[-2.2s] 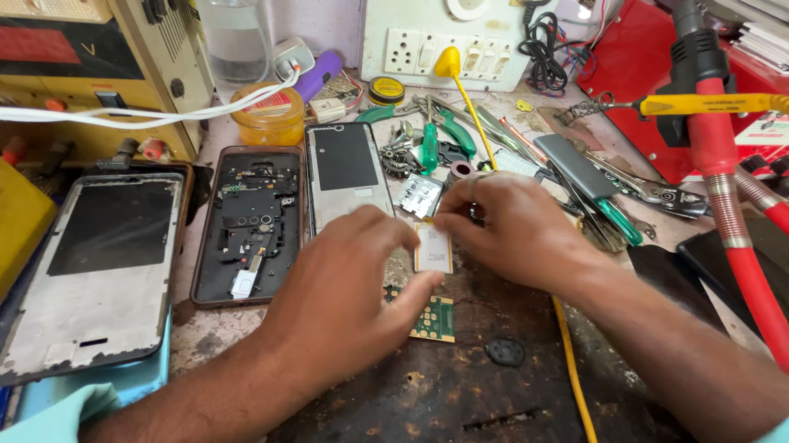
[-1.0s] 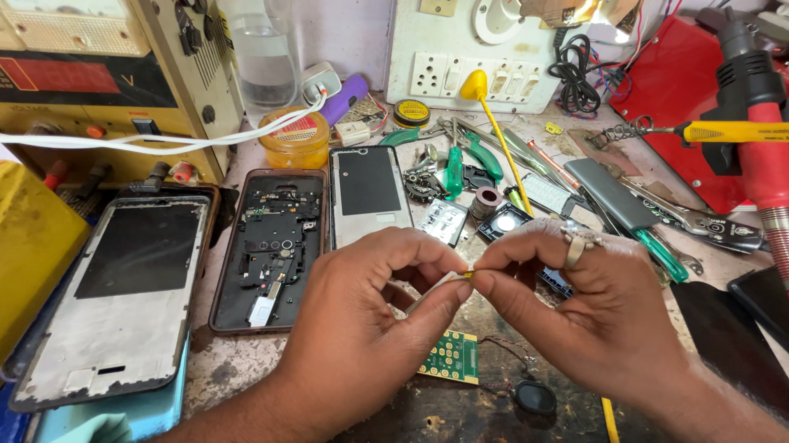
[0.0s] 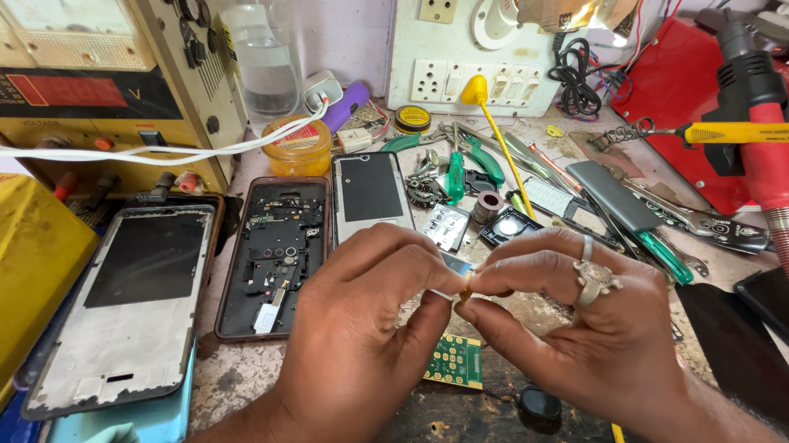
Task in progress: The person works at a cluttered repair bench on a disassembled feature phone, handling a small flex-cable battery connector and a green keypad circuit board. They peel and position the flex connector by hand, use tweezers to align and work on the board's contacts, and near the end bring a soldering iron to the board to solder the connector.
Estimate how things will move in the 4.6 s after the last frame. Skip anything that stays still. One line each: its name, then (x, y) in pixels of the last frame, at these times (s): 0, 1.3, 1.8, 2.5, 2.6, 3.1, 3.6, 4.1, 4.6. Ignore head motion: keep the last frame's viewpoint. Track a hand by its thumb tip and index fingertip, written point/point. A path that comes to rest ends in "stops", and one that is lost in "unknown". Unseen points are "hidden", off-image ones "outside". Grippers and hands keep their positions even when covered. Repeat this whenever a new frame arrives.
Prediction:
small white-backed LCD module with orange flex connector: (446, 273) (423, 287) (428, 286) (393, 265) (398, 271) (426, 320) (433, 315) (434, 297) (427, 304)
green keypad circuit board: (448, 359) (448, 359) (448, 359) (448, 359) (448, 359) (494, 309) (504, 318) stops
left hand: (443, 293)/(447, 275) (447, 294)/(437, 277) (455, 292)/(447, 275) (429, 273)/(422, 242) (432, 285)/(426, 252) (445, 344)/(443, 281) (465, 346)/(458, 269) (456, 331)/(460, 276) (458, 316)/(451, 278)
right hand: (474, 310)/(488, 284) (480, 287)/(472, 284) (482, 279)/(469, 275) (450, 396)/(457, 328) (444, 404)/(450, 338) (488, 310)/(479, 282) (485, 326)/(475, 295) (479, 329)/(466, 281) (487, 303)/(462, 280)

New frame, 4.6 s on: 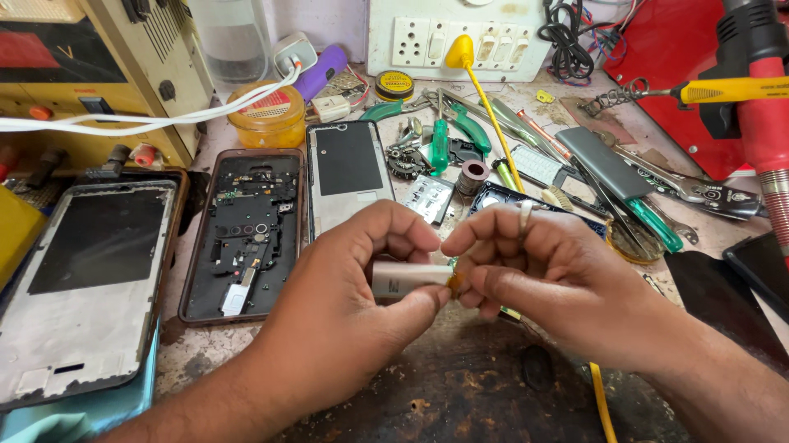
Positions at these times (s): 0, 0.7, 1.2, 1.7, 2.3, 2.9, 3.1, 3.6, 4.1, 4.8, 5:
small white-backed LCD module with orange flex connector: (411, 281) (435, 253) (441, 223) (443, 230) (467, 294) (446, 319) (445, 328) (403, 328) (406, 321) (421, 323) (423, 327)
dark metal tweezers: hidden hidden hidden hidden hidden hidden hidden hidden hidden (603, 207) (597, 235)
left hand: (443, 293)/(434, 253) (428, 290)/(445, 269) (424, 262)/(426, 193) (416, 263)/(427, 205) (441, 266)/(448, 254) (434, 269)/(437, 284) (430, 281)/(433, 294) (415, 313)/(424, 301) (432, 375)/(424, 304) (441, 348)/(433, 294) (444, 350)/(431, 272)
right hand: (473, 278)/(448, 255) (487, 275)/(464, 249) (492, 258)/(472, 242) (501, 261)/(471, 246) (485, 262)/(475, 249) (483, 264)/(469, 284) (481, 284)/(476, 306) (542, 206)/(537, 215) (619, 229)/(641, 202) (545, 240)/(533, 242) (546, 279)/(543, 261)

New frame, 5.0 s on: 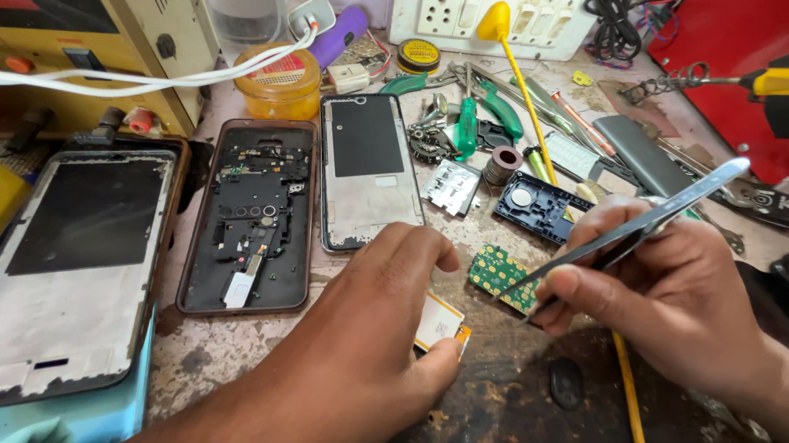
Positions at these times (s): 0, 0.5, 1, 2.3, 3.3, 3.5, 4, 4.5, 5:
dark metal tweezers: (629, 236) (636, 284) (645, 347) (620, 358) (619, 362) (619, 363) (623, 357) (615, 343) (616, 339)
right hand: (569, 279)/(565, 260) (580, 413)/(609, 399) (580, 342)/(593, 315) (555, 329)/(535, 300) (588, 382)/(591, 362) (586, 384)/(589, 357) (574, 374)/(589, 351) (549, 351)/(576, 337) (548, 351)/(577, 339)

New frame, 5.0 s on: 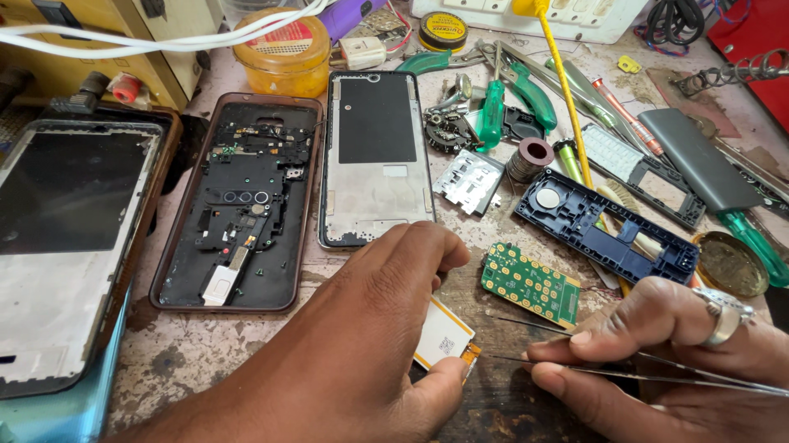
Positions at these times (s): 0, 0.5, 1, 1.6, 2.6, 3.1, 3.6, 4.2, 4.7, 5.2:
dark metal tweezers: (641, 365) (645, 374) (640, 362) (639, 362) (640, 367) (642, 356) (645, 359) (646, 358) (657, 356) (680, 264)
left hand: (467, 374)/(458, 265) (465, 374)/(456, 265) (464, 374)/(458, 263) (462, 375)/(452, 264) (459, 372)/(451, 260) (459, 375)/(454, 259) (461, 373)/(453, 258) (458, 373)/(452, 259) (456, 373)/(453, 260) (449, 376)/(464, 278)
right hand: (562, 370)/(597, 361) (561, 369)/(593, 363) (551, 370)/(589, 363) (547, 368)/(589, 362) (539, 368)/(580, 363) (551, 363)/(582, 349) (551, 370)/(587, 353) (550, 363)/(583, 351) (564, 370)/(600, 349) (620, 322)/(660, 294)

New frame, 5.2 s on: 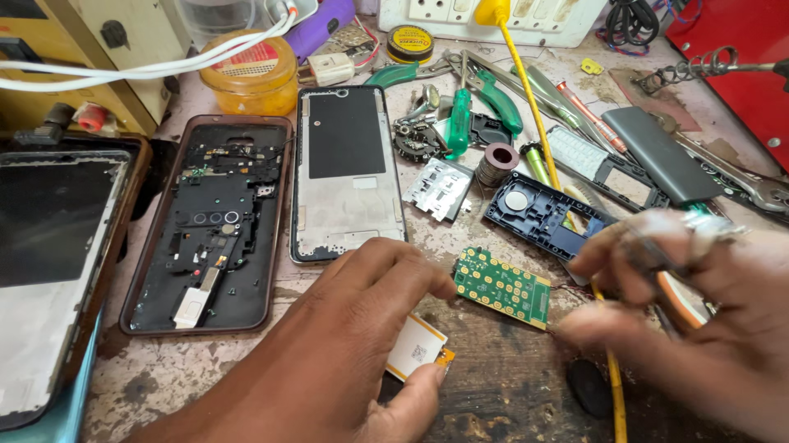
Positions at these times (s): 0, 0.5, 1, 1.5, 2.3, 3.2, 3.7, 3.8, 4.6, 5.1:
small white-backed LCD module with orange flex connector: (414, 347) (392, 363) (386, 368) (386, 375) (383, 373) (384, 371) (382, 372) (382, 372) (403, 384) (402, 385)
green keypad circuit board: (502, 288) (464, 333) (460, 334) (459, 336) (458, 335) (458, 335) (458, 336) (457, 336) (472, 336) (472, 336)
dark metal tweezers: (653, 256) (568, 306) (699, 244) (673, 319) (657, 349) (657, 362) (657, 364) (657, 364) (646, 343) (646, 344)
left hand: (433, 383)/(443, 284) (451, 381)/(445, 270) (445, 373)/(444, 284) (434, 377)/(438, 295) (434, 376)/(440, 295) (434, 375)/(438, 293) (433, 377)/(436, 296) (435, 376)/(439, 295) (420, 405)/(455, 263) (416, 401)/(453, 257)
right hand: (601, 317)/(638, 286) (520, 382)/(580, 342) (670, 268)/(666, 254) (641, 325)/(636, 300) (566, 344)/(626, 299) (554, 344)/(594, 343) (555, 347)/(597, 348) (557, 350)/(597, 350) (583, 348)/(621, 321) (579, 352)/(615, 320)

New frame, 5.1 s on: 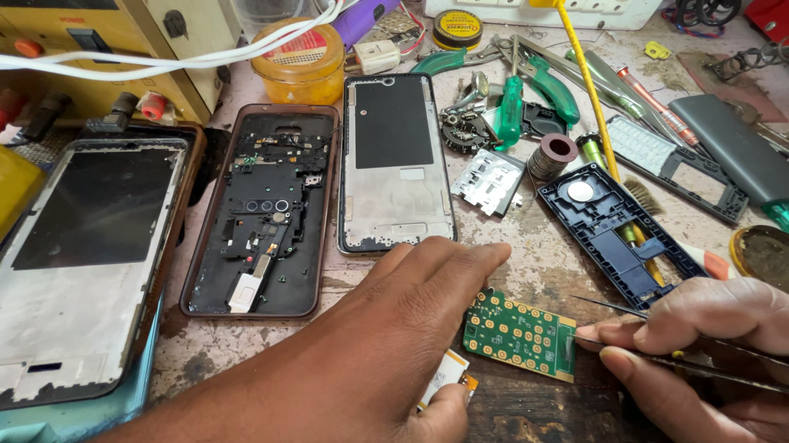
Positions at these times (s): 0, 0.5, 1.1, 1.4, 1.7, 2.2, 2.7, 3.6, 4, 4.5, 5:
small white-backed LCD module with orange flex connector: (443, 379) (443, 375) (443, 375) (441, 375) (444, 373) (437, 375) (418, 376) stops
green keypad circuit board: (519, 335) (519, 335) (519, 335) (519, 335) (519, 335) (519, 335) (519, 335) (501, 335) stops
dark metal tweezers: (703, 353) (702, 352) (704, 355) (705, 354) (704, 352) (706, 356) (717, 376) (714, 379) (709, 375) (708, 374) (729, 357)
left hand: (457, 396)/(498, 252) (458, 394)/(498, 246) (460, 394)/(496, 245) (457, 394)/(494, 244) (459, 395)/(495, 247) (456, 392)/(491, 242) (435, 387)/(491, 260) (425, 400)/(476, 343) stops
right hand: (624, 357)/(668, 325) (621, 358)/(664, 328) (618, 357)/(659, 330) (619, 357)/(660, 327) (621, 354)/(662, 324) (615, 357)/(666, 329) (605, 351)/(654, 356) (594, 361)/(636, 353) (587, 356)/(634, 349) (596, 354)/(638, 348) (611, 351)/(654, 345)

